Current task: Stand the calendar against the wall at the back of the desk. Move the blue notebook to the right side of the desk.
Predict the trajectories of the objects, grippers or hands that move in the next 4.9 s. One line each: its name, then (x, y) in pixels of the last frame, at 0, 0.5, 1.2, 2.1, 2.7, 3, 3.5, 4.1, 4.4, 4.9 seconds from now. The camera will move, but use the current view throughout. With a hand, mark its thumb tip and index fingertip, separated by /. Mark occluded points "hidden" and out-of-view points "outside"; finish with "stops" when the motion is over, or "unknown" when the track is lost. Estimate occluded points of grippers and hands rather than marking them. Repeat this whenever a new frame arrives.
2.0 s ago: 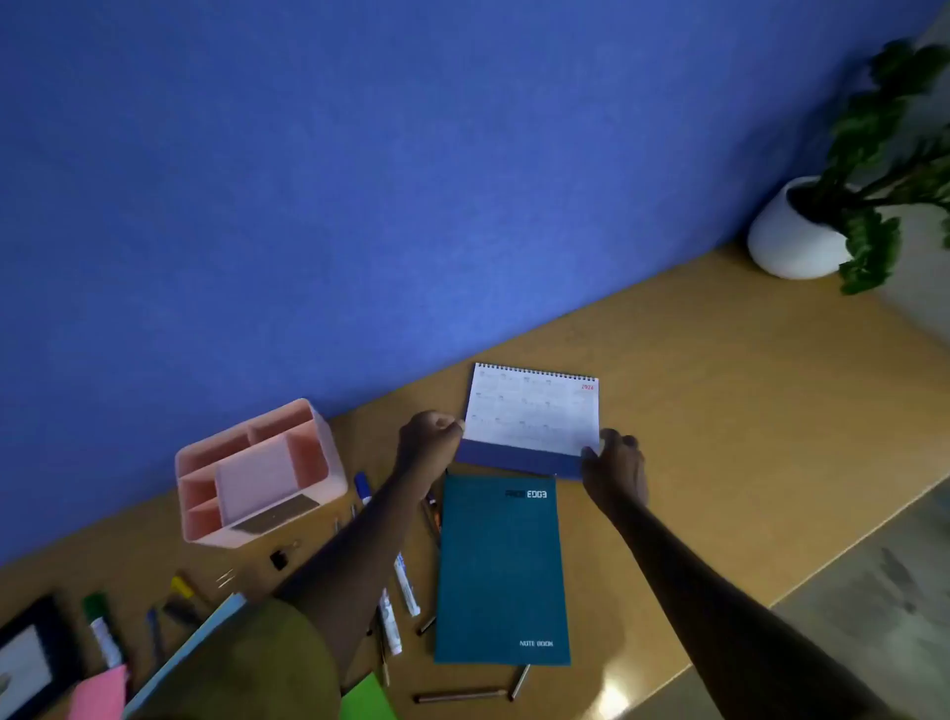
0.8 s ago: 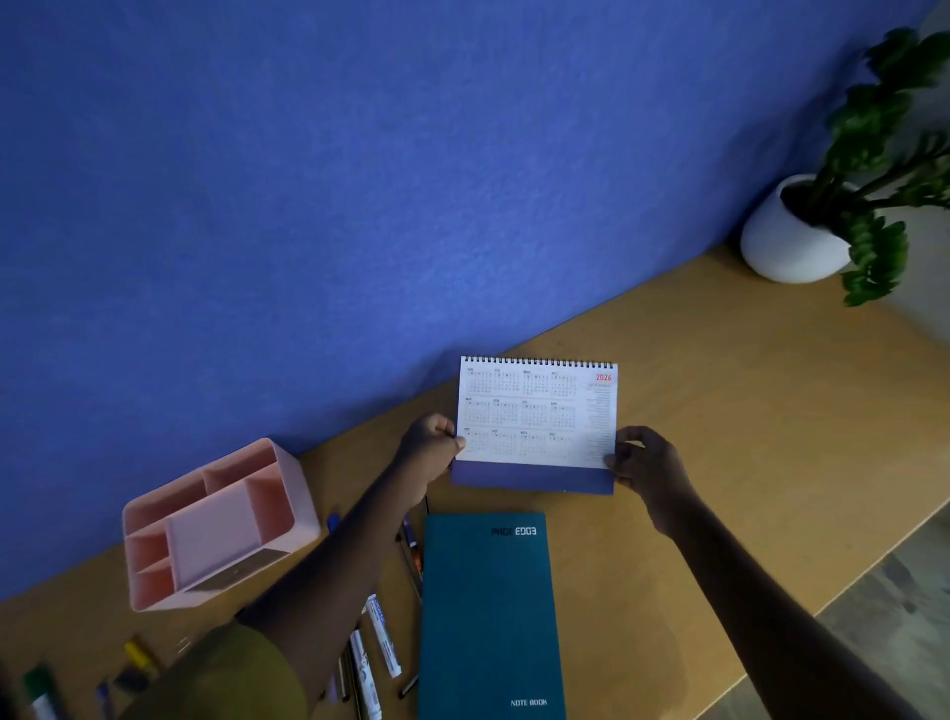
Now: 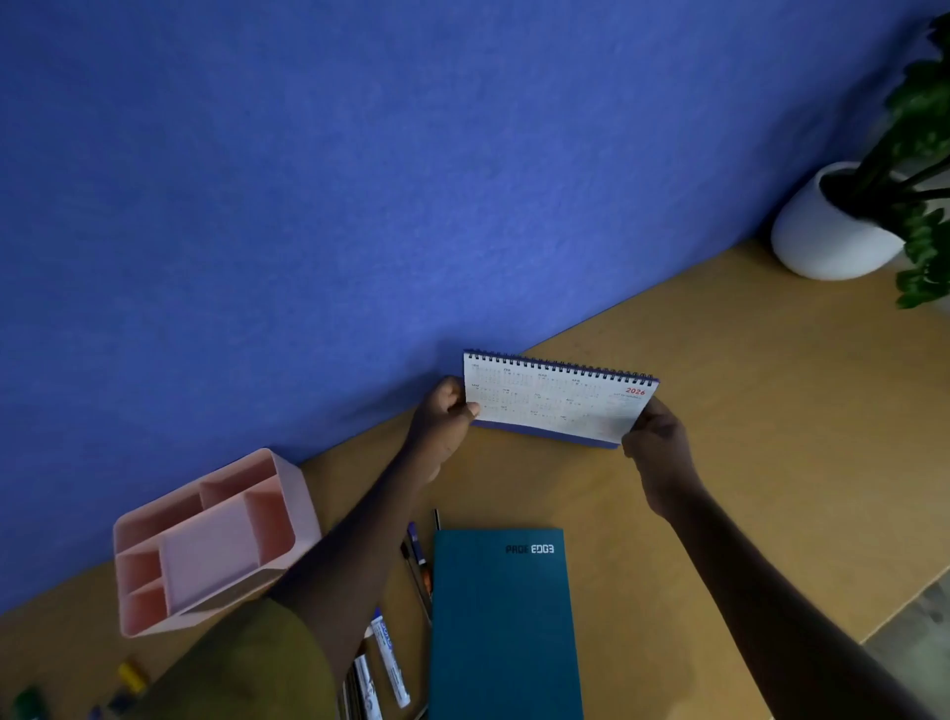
spiral desk calendar: (552, 399) (556, 385) (556, 379) stops
teal blue notebook: (503, 631) (503, 631) (503, 631) (509, 626) (510, 628) (530, 621) (634, 561) (644, 535) (643, 533) (650, 517)
left hand: (473, 408)/(477, 394) (491, 418)/(489, 384) (476, 418)/(461, 377) (437, 667)/(424, 628) (450, 678)/(457, 655) (469, 673)/(452, 624) (586, 641)/(550, 566) (610, 597)/(584, 560) (614, 598)/(596, 570) (467, 701)/(482, 674)
right hand: (632, 455)/(607, 401) (609, 437)/(593, 394) (606, 434)/(593, 393) (576, 667)/(573, 630) (574, 681)/(567, 642) (604, 669)/(585, 646) (712, 586)/(693, 558) (716, 527)/(701, 512) (709, 520)/(706, 497) (546, 609)/(547, 580)

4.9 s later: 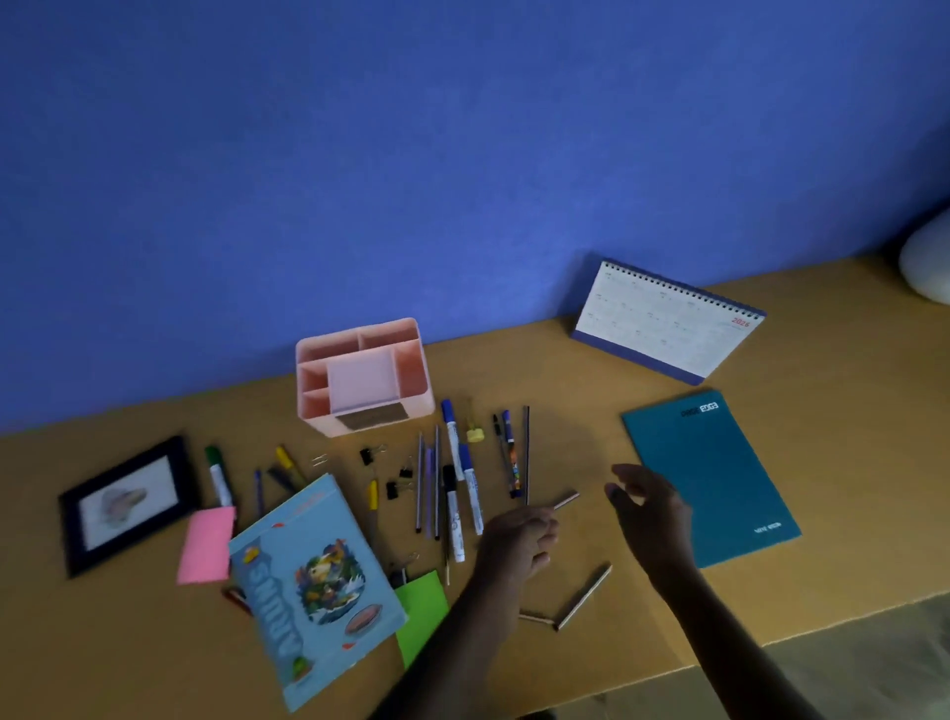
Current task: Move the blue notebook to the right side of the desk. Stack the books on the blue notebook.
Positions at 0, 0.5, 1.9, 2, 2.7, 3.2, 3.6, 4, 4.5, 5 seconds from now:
light blue illustrated book: (315, 586) (315, 586) (347, 566) (360, 559) (514, 494) (654, 483) (704, 487) (697, 478) stops
left hand: (544, 527)/(556, 516) (381, 553)/(381, 543) (258, 620)/(257, 602) (269, 609)/(268, 593) (444, 522)/(442, 506) (595, 504)/(589, 488) (669, 514)/(658, 494) (682, 509)/(647, 476) (679, 524)/(646, 474) (683, 527)/(640, 478)
right hand: (613, 491)/(617, 472) (435, 520)/(428, 507) (390, 552)/(369, 526) (404, 546)/(389, 519) (574, 503)/(552, 473) (721, 495)/(709, 464) (775, 492)/(760, 466) (771, 487)/(757, 459) (762, 482)/(755, 458) (753, 499)/(761, 465)

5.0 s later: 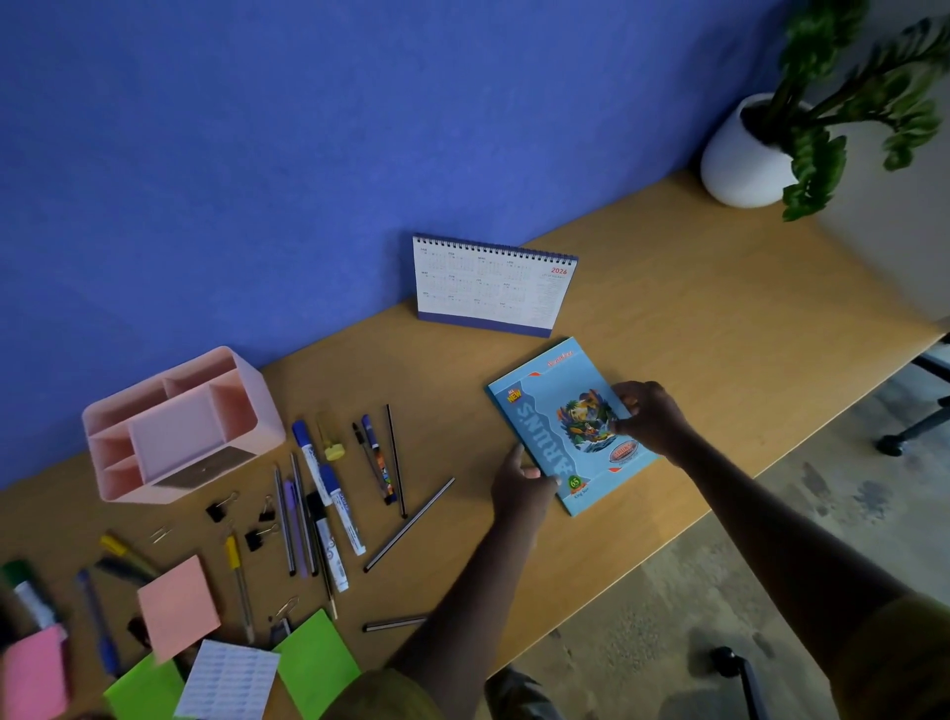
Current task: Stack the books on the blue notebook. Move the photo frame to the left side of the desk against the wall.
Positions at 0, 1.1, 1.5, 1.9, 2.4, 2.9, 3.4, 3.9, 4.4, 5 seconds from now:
light blue illustrated book: (574, 423) (577, 417) (574, 401) stops
left hand: (554, 481)/(513, 442) (566, 504)/(542, 488) (453, 521)/(443, 501) (272, 605)/(267, 582) (5, 713)/(11, 693) outside outside outside outside outside
right hand: (611, 434)/(615, 399) (594, 515)/(610, 393) (479, 563)/(489, 447) (302, 623)/(288, 527) (71, 715)/(45, 621) outside outside outside outside outside

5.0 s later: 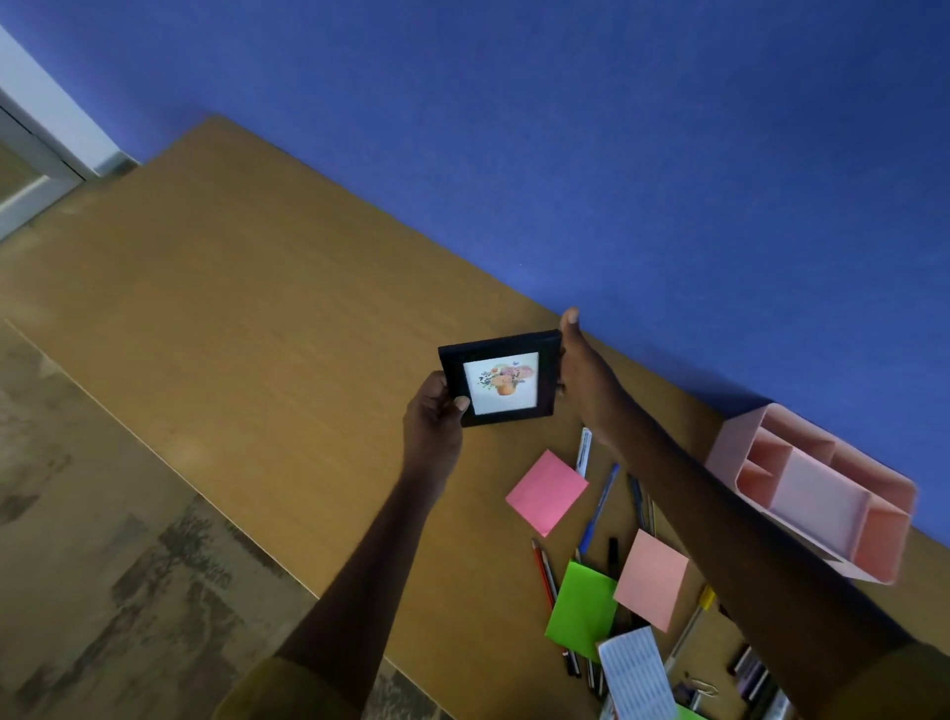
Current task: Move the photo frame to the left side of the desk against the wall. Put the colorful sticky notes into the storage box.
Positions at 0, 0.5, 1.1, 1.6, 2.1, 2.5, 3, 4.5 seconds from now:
black photo frame: (502, 380) (508, 357) (502, 330) (501, 325) stops
bright pink sticky note pad: (546, 493) (546, 493) (546, 493) (546, 493) (546, 493) (546, 493) (560, 482) (867, 464)
left hand: (461, 407)/(466, 388) (451, 379)/(471, 359) (454, 353)/(470, 333) (456, 347)/(469, 330) (496, 439)/(483, 419) (593, 521)/(549, 472) (572, 512)/(563, 494) (859, 433)/(856, 423)
right hand: (564, 310)/(517, 335) (574, 287)/(513, 329) (558, 259)/(539, 269) (563, 257)/(530, 272) (619, 338)/(582, 341) (652, 465)/(618, 476) (617, 538)/(611, 533) (940, 476)/(921, 472)

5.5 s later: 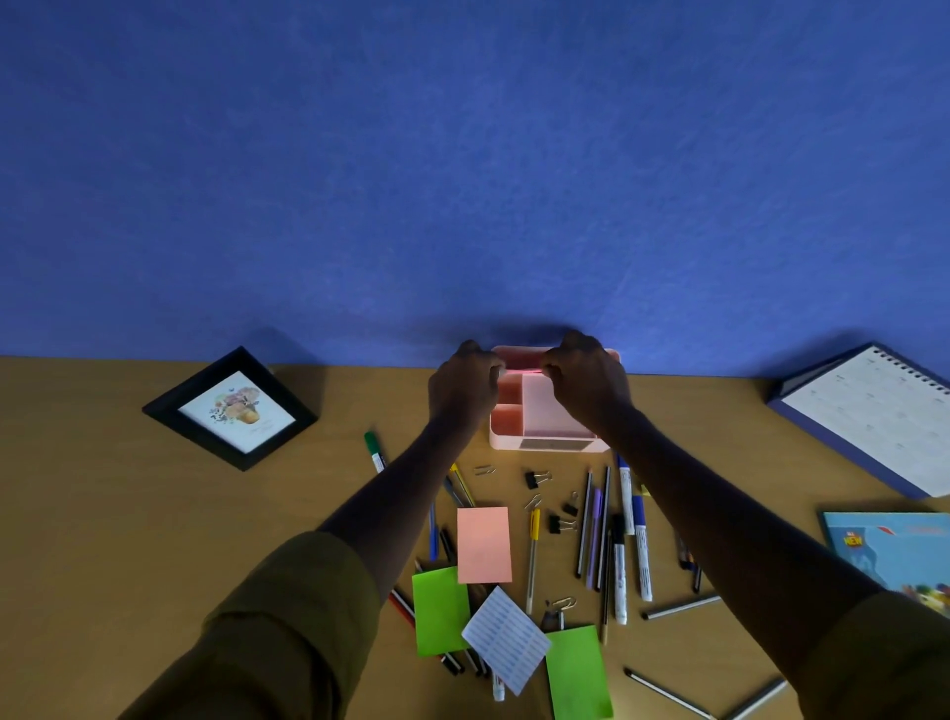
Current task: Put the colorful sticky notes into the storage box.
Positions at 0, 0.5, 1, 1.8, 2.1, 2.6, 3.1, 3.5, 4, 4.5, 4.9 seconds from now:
peach sticky note pad with printed back: (484, 545) (484, 545) (484, 545) (483, 546) (478, 552) (509, 514) (526, 401) (530, 343) (527, 342) (524, 365) (525, 366)
left hand: (494, 359)/(498, 358) (487, 360)/(487, 358) (460, 511)/(465, 501) (466, 525)/(467, 521) (481, 518)/(478, 528) (489, 493)/(495, 482) (522, 400)/(530, 400) (491, 334)/(492, 330) (496, 326)/(495, 333) (498, 353)/(497, 355) (499, 358)/(495, 351)
right hand: (553, 363)/(548, 363) (555, 365)/(553, 354) (535, 479)/(530, 481) (496, 542)/(496, 537) (477, 550)/(470, 549) (527, 477)/(531, 447) (541, 410)/(540, 395) (551, 331)/(550, 319) (559, 324)/(557, 327) (553, 359)/(551, 362) (557, 365)/(554, 365)

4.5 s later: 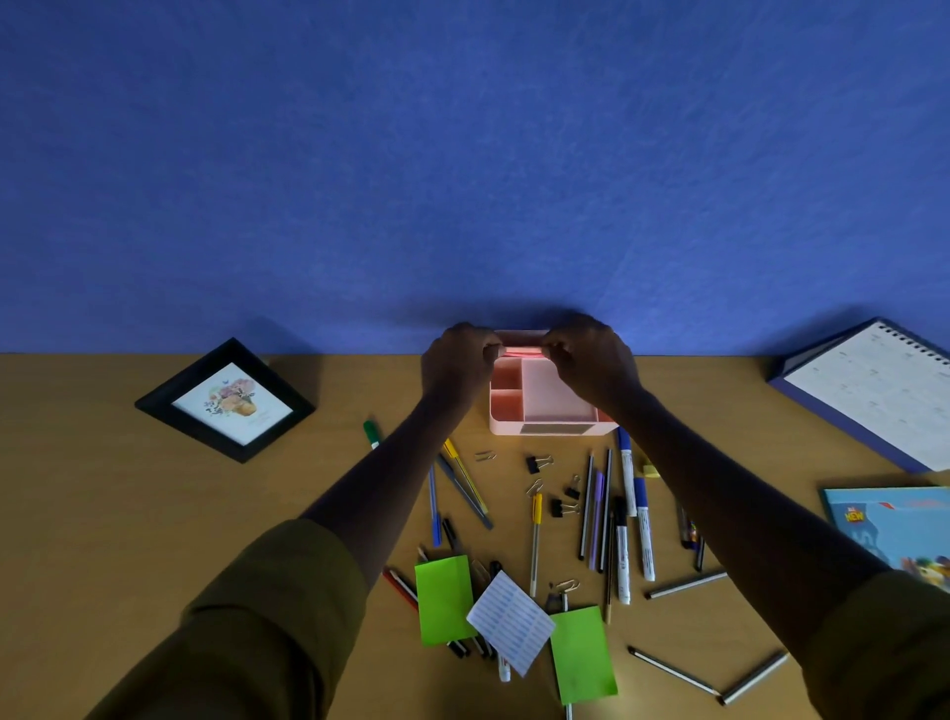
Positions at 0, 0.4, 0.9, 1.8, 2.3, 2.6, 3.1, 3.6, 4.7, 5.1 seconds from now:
peach sticky note pad with printed back: (511, 622) (511, 622) (511, 622) (505, 622) (511, 600) (523, 607) (547, 529) (537, 381) (526, 348) (525, 351)
left hand: (496, 338)/(495, 340) (497, 343)/(493, 335) (419, 475)/(428, 474) (480, 601)/(476, 593) (497, 598)/(498, 588) (493, 581)/(499, 558) (510, 520)/(515, 506) (504, 370)/(508, 355) (495, 344)/(504, 344) (495, 356)/(507, 329)
right hand: (552, 342)/(550, 346) (557, 348)/(553, 348) (544, 438)/(539, 435) (503, 622)/(508, 590) (503, 622)/(505, 608) (530, 591)/(522, 570) (567, 517)/(563, 498) (577, 370)/(568, 358) (555, 339)/(544, 338) (562, 355)/(543, 333)

